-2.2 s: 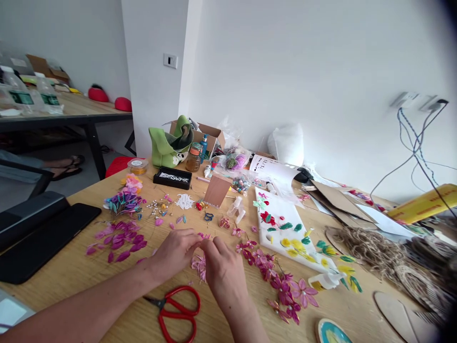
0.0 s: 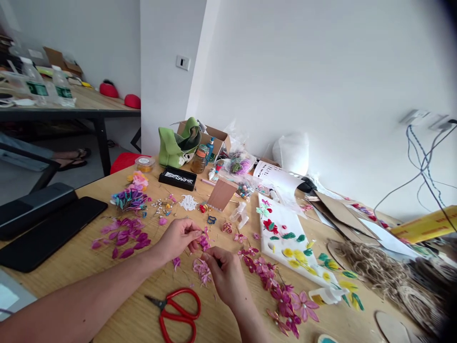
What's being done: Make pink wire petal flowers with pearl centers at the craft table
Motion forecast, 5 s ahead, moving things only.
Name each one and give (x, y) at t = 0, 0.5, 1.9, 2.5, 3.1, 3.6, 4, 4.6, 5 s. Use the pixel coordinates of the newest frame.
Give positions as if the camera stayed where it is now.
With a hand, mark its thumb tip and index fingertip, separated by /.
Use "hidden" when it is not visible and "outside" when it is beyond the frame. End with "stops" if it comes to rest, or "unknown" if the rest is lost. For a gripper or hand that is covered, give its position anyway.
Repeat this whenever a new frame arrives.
pink wire petal flower with pearl center: (201, 243) (212, 262) (214, 269) (204, 238) (206, 237) (210, 237) stops
left hand: (206, 232)/(202, 238) (205, 260)/(208, 268) (212, 263)/(207, 268) (207, 232)/(201, 236) (209, 235)/(205, 238) (210, 237)/(208, 240) stops
right hand: (205, 254)/(207, 271) (220, 246)/(217, 258) (225, 242)/(223, 254) (205, 254)/(203, 268) (206, 243)/(203, 246) (210, 240)/(207, 249) stops

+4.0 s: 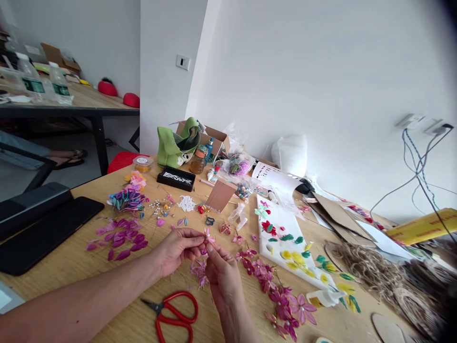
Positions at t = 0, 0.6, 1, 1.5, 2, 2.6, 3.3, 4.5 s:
left hand: (208, 240)/(207, 241) (209, 239)/(208, 243) (208, 238)/(206, 243) (209, 239)/(205, 245) (209, 239)/(205, 245) (208, 240)/(207, 244) (207, 240)/(205, 245) (198, 244)/(197, 255)
right hand: (209, 244)/(203, 248) (210, 245)/(205, 246) (211, 245)/(206, 248) (213, 246)/(207, 249) (212, 245)/(207, 249) (212, 245)/(210, 253) (211, 246)/(203, 245) (204, 257)/(196, 267)

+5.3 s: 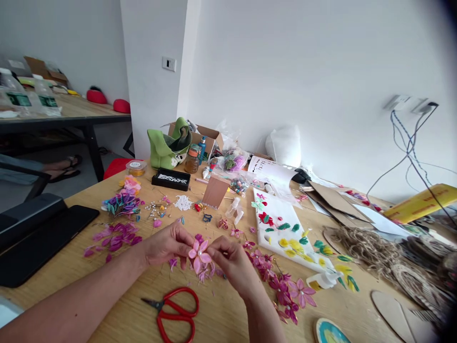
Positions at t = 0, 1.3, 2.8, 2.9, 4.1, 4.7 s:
pink wire petal flower with pearl center: (199, 253) (194, 293) (195, 291) (195, 287) (198, 230) (198, 234)
left hand: (197, 253)/(197, 257) (194, 284)/(196, 291) (194, 282)/(197, 287) (193, 279)/(196, 284) (195, 235)/(196, 237) (197, 230)/(197, 232)
right hand: (207, 248)/(206, 255) (195, 285)/(193, 288) (197, 279)/(194, 285) (201, 274)/(194, 281) (204, 240)/(193, 244) (201, 251)/(195, 259)

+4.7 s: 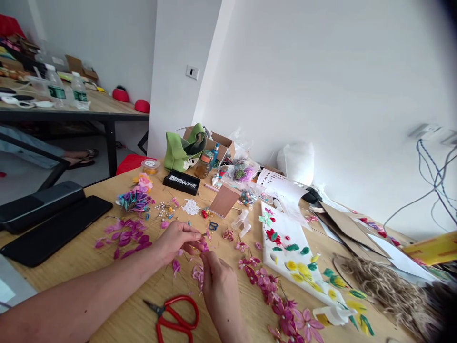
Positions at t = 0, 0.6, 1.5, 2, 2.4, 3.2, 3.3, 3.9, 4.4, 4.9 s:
pink wire petal flower with pearl center: (205, 242) (212, 267) (207, 249) (218, 282) (206, 243) (217, 284) (218, 275) (208, 251) (216, 264) (207, 238)
left hand: (204, 238)/(204, 241) (207, 268)/(206, 281) (204, 248)/(203, 258) (216, 270)/(213, 284) (207, 239)/(202, 246) (216, 273)/(212, 281) (217, 266)/(211, 273) (203, 251)/(203, 259) (214, 258)/(209, 266) (206, 234)/(201, 240)
right hand: (207, 261)/(199, 269) (220, 253)/(212, 261) (204, 263)/(201, 280) (224, 251)/(220, 260) (205, 260)/(200, 273) (219, 254)/(216, 268) (219, 254)/(216, 270) (207, 261)/(204, 276) (224, 248)/(219, 260) (210, 250)/(204, 249)

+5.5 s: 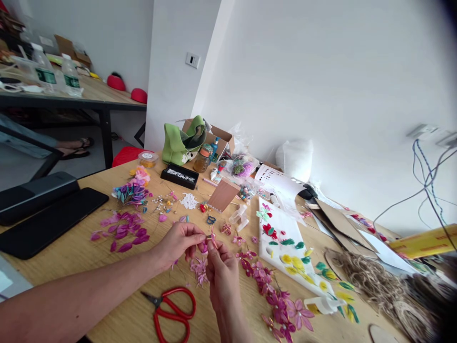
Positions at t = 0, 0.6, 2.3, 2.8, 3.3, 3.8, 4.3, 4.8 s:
pink wire petal flower with pearl center: (212, 241) (214, 244) (205, 245) (221, 260) (207, 245) (216, 282) (208, 237) (221, 281)
left hand: (209, 237)/(206, 243) (211, 240)/(209, 247) (199, 248)/(202, 254) (213, 257)/(211, 264) (198, 245)/(200, 254) (207, 272)/(208, 285) (202, 237)/(201, 248) (211, 271)/(214, 282)
right hand: (209, 241)/(206, 247) (210, 243)/(210, 250) (210, 251)/(202, 255) (215, 252)/(215, 263) (202, 260)/(196, 267) (218, 253)/(218, 261) (204, 261)/(203, 271) (222, 251)/(221, 261)

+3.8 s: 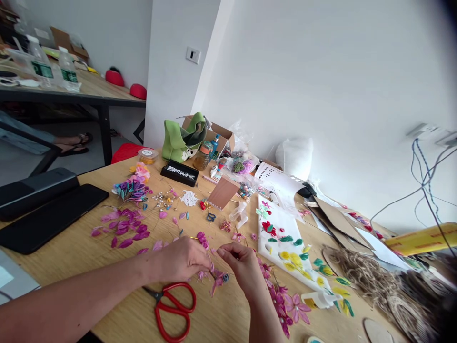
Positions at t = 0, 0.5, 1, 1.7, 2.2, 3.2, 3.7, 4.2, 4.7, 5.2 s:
pink wire petal flower with pearl center: (216, 277) (208, 234) (221, 277) (208, 239) (219, 270) (215, 278) (197, 237) (213, 274) (213, 225) (210, 216)
left hand: (207, 268)/(209, 280) (202, 234)/(202, 244) (211, 266)/(214, 277) (198, 241)/(199, 247) (211, 264)/(211, 271) (210, 266)/(213, 280) (202, 230)/(196, 235) (208, 267)/(214, 282) (207, 227)/(204, 230) (205, 224)/(202, 229)
right hand: (218, 249)/(218, 257) (204, 257)/(203, 267) (222, 247)/(221, 257) (211, 252)/(211, 260) (224, 244)/(223, 252) (220, 244)/(219, 252) (197, 258)/(192, 263) (218, 247)/(218, 257) (200, 252)/(200, 262) (204, 245)/(205, 234)

